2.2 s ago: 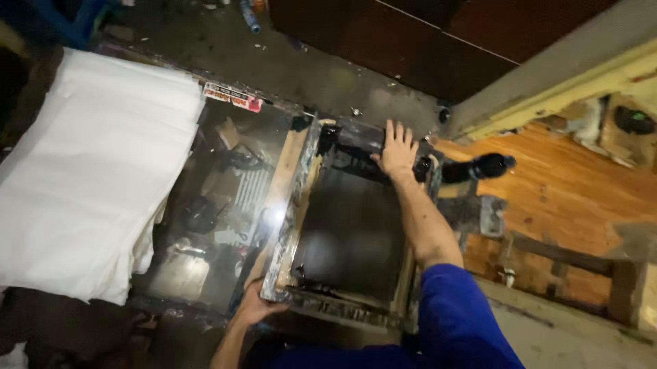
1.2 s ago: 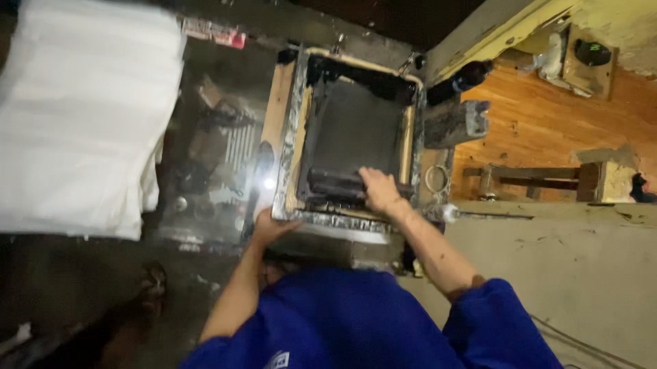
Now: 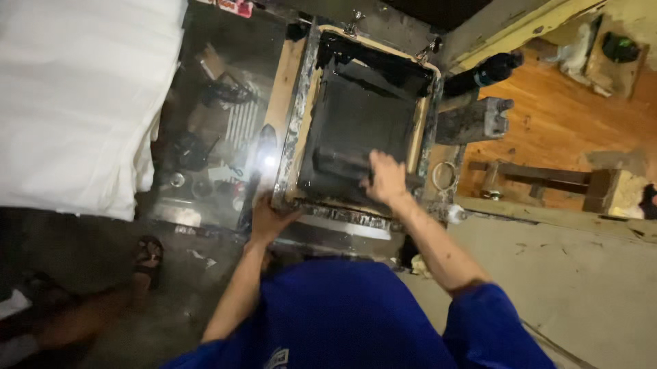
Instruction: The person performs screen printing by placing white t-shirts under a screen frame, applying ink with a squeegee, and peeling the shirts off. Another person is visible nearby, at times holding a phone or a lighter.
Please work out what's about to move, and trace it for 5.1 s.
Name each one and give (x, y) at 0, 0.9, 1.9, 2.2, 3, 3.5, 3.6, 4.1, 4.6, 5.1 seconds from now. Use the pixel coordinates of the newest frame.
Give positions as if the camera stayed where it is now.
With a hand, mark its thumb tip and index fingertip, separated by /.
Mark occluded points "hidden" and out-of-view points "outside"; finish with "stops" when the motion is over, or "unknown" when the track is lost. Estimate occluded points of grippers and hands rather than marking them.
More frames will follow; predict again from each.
ink-stained screen printing frame: (361, 125) (359, 131) (444, 71) (497, 33) (356, 129) (362, 125) (359, 129) (364, 123) (356, 138) (395, 127)
black squeegee: (364, 171) (361, 164) hidden hidden (380, 98) (357, 182) (358, 184) (363, 152) (366, 125) (439, 153)
white translucent sheet: hidden hidden (363, 152) (254, 135) hidden hidden hidden hidden hidden hidden
left hand: (307, 211)/(278, 194) (302, 209)/(278, 195) (310, 184)/(307, 175) (181, 149)/(187, 119) (305, 211)/(288, 199) (304, 210)/(280, 189) (304, 209)/(286, 195) (292, 205)/(272, 192) (296, 205)/(284, 195) (325, 164)/(295, 134)
right hand: (365, 185)/(372, 161) (359, 175)/(365, 148) unknown

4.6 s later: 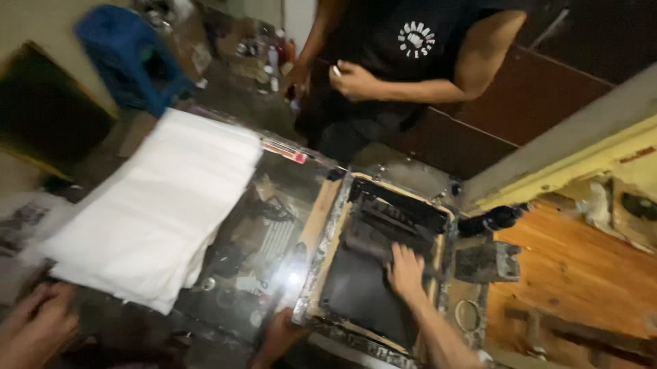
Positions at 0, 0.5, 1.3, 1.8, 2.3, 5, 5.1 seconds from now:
ink-stained screen printing frame: (378, 266) (410, 261) (441, 213) (444, 216) (456, 224) (461, 219) (459, 215)
black squeegee: (388, 256) (451, 289) (517, 189) (514, 175) (517, 181) (547, 224) (538, 220)
white translucent sheet: (375, 304) (375, 304) (381, 288) (376, 291) (378, 296) (185, 238) (187, 239)
left hand: (316, 327)/(306, 314) (348, 287)/(324, 257) (333, 335)/(325, 329) (334, 328)/(323, 325) (337, 335)/(332, 321) (115, 258)/(85, 268) (124, 275)/(107, 270)
right hand: (388, 263)/(394, 247) (453, 311)/(474, 289) (527, 225)/(546, 197) (522, 212)/(541, 187) (523, 220)/(545, 195) (518, 206)/(533, 199) (509, 208)/(536, 207)

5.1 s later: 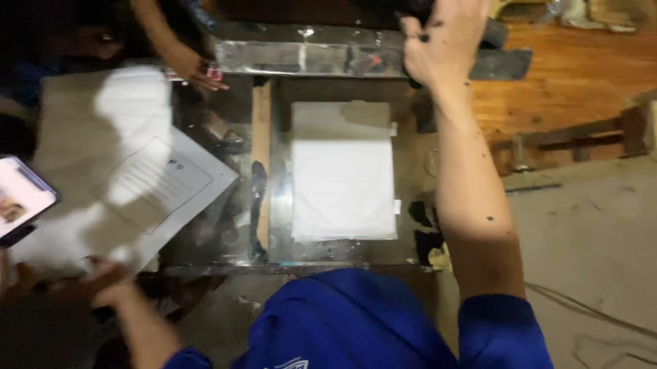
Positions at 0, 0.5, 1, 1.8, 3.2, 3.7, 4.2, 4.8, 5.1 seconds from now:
ink-stained screen printing frame: (359, 56) (349, 122) (346, 126) (351, 118) (326, 131) (332, 130) (340, 148) stops
black squeegee: (441, 21) (377, 135) (380, 125) (388, 104) (368, 144) (367, 147) (348, 176) (347, 132) (353, 199)
left hand: (93, 256)/(73, 258) (298, 198)/(284, 185) (250, 241)/(236, 233) (181, 220)/(139, 213) (302, 216)/(291, 210) (302, 215)/(290, 207) (301, 241)/(280, 223) (306, 240)/(289, 225) (300, 237)/(285, 227)
right hand: (409, 22)/(434, 4) (386, 156)/(396, 124) (396, 140)/(399, 111) (407, 128)/(405, 94) (389, 155)/(391, 131) (381, 165)/(391, 138) (359, 176)/(354, 164) (347, 141)/(346, 121) (352, 202)/(352, 183)

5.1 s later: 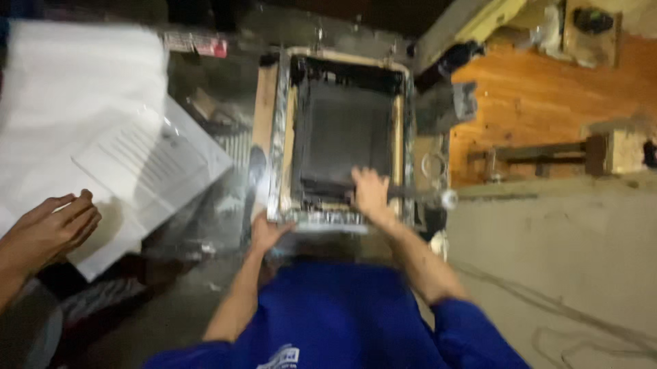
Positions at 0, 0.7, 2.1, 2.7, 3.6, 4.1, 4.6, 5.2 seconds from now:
ink-stained screen printing frame: (344, 138) (341, 144) (411, 52) (421, 38) (420, 27) (420, 20) (416, 24) (400, 44)
black squeegee: (354, 191) (352, 102) outside outside outside outside outside outside
white translucent sheet: hidden hidden (341, 166) (344, 166) (341, 168) (339, 164) (232, 180) (130, 182)
left hand: (298, 223)/(281, 213) (292, 225)/(273, 214) (307, 210)/(300, 207) (310, 202)/(300, 194) (303, 207)/(296, 206) (304, 188)/(297, 182) (159, 174)/(145, 159) (8, 204)/outside
right hand: (353, 193)/(354, 174) (356, 117)/(358, 94) (479, 32)/outside (479, 16)/outside (483, 9)/outside outside outside (483, 3)/outside

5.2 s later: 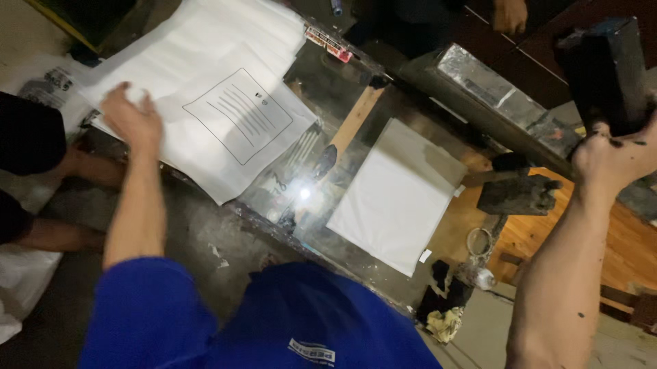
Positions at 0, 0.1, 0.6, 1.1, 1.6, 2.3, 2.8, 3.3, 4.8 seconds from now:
ink-stained screen printing frame: (518, 118) (510, 119) (408, 172) (410, 173) (405, 166) (396, 177) (437, 169) (525, 116) (502, 147)
black squeegee: (606, 77) (598, 92) (409, 214) (436, 147) (390, 219) (423, 168) (442, 208) (593, 79) (560, 111)
white translucent sheet: (395, 197) (395, 197) (395, 197) (395, 197) (395, 197) (395, 197) (395, 197) (421, 179) (154, 151)
left hand: (140, 96)/(128, 84) (206, 121)/(193, 107) (338, 225)/(322, 207) (333, 225)/(325, 210) (331, 224)/(315, 208) (339, 217)/(319, 198) (362, 196)/(354, 183) (350, 213)/(348, 211) (343, 221)/(336, 213)
right hand: (613, 116)/(643, 88) (590, 138)/(643, 108) (418, 222)/(426, 205) (429, 158)/(440, 142) (394, 233)/(400, 214) (420, 176)/(433, 157) (444, 229)/(462, 212) (577, 129)/(630, 88) (552, 152)/(584, 118)

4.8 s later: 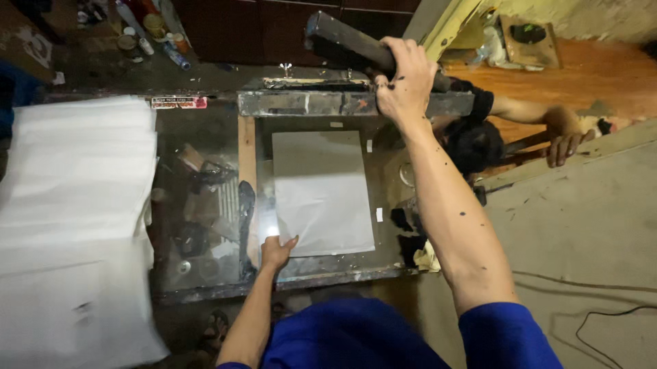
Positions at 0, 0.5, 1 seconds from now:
left hand: (297, 238)/(288, 236) (304, 230)/(295, 237) (302, 230)/(281, 223)

